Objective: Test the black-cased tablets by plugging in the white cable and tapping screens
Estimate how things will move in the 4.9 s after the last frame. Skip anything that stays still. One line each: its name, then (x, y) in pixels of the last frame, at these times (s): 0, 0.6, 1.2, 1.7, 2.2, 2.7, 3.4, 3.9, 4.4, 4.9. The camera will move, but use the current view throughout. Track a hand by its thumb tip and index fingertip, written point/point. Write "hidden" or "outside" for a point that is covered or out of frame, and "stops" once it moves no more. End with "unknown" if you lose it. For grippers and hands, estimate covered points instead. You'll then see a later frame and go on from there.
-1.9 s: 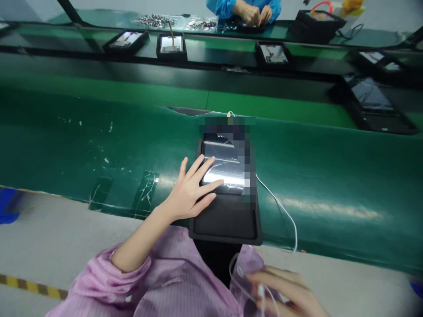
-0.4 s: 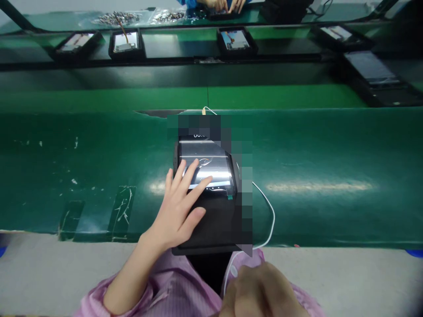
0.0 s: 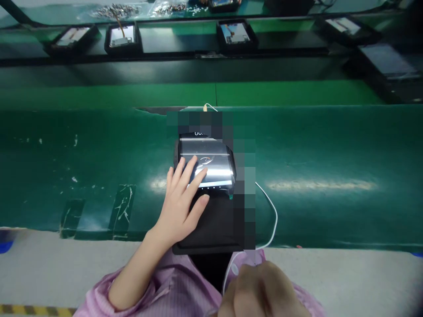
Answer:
tablet in black tray: (208, 185) (208, 185) (208, 185) (208, 185) (208, 185) (208, 185) (208, 185) (206, 188) (213, 175) (238, 97)
white cable with yellowish plug: hidden hidden (265, 213) (264, 214) (261, 209) (254, 185) (251, 186) (256, 169) (280, 170) (277, 174)
left hand: (204, 194)/(210, 168) (211, 181)/(180, 146) (205, 179)/(179, 147) (205, 178)/(180, 148) (214, 195)/(180, 147) (209, 191)/(186, 152) (214, 202)/(187, 153) (217, 202)/(186, 151) (181, 199)/(189, 174) (202, 113)/(209, 98)

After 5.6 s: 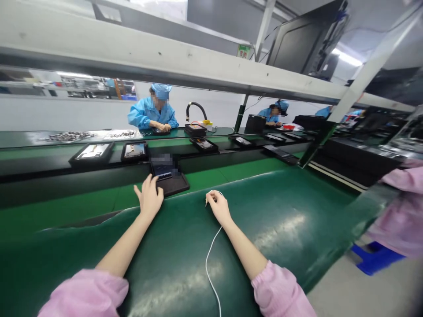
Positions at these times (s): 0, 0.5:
white cable with yellowish plug: (208, 255) (201, 266)
left hand: (157, 186)/(158, 177) (164, 217)/(171, 211)
right hand: (207, 193)/(207, 199) (162, 212)/(165, 213)

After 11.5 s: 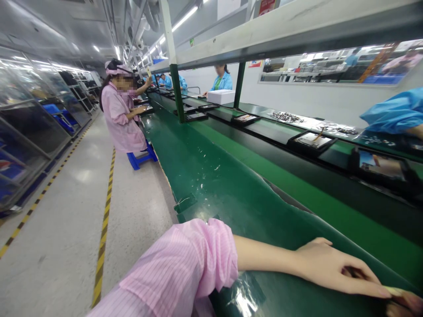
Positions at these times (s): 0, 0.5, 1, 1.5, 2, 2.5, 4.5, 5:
white cable with yellowish plug: (397, 292) (399, 287) (403, 287) outside outside outside hidden outside
left hand: (390, 295)/(376, 293) (388, 284)/(373, 279) (390, 283)/(376, 285) (384, 278)/(375, 287) (396, 285)/(371, 285) (392, 279)/(371, 281) unknown

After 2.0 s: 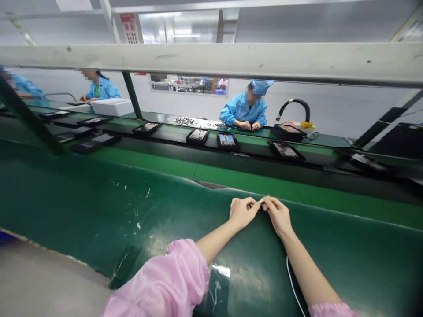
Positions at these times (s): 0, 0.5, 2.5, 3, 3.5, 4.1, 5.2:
black tablet: (98, 141) (98, 141) hidden hidden (184, 158) (255, 254) (256, 265)
black tablet tray: (95, 144) (95, 144) hidden hidden (180, 161) (267, 275) (265, 265)
white cable with yellowish plug: (290, 271) (290, 270) hidden (285, 261) (301, 282) (306, 299) outside

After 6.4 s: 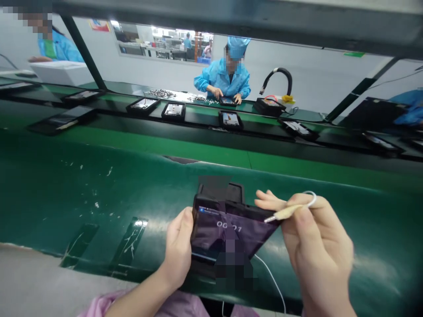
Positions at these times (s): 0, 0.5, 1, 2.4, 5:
black tablet: (231, 236) (240, 245) (239, 248) (220, 214) (220, 214)
white cable with yellowish plug: (270, 273) (281, 288) (287, 277) (277, 265) hidden
left hand: (188, 210)/(201, 222) (184, 232)/(198, 236) (182, 234)/(204, 228) unknown
right hand: (295, 207)/(283, 206) (299, 226)/(294, 233) (272, 236)/(271, 242) outside unknown

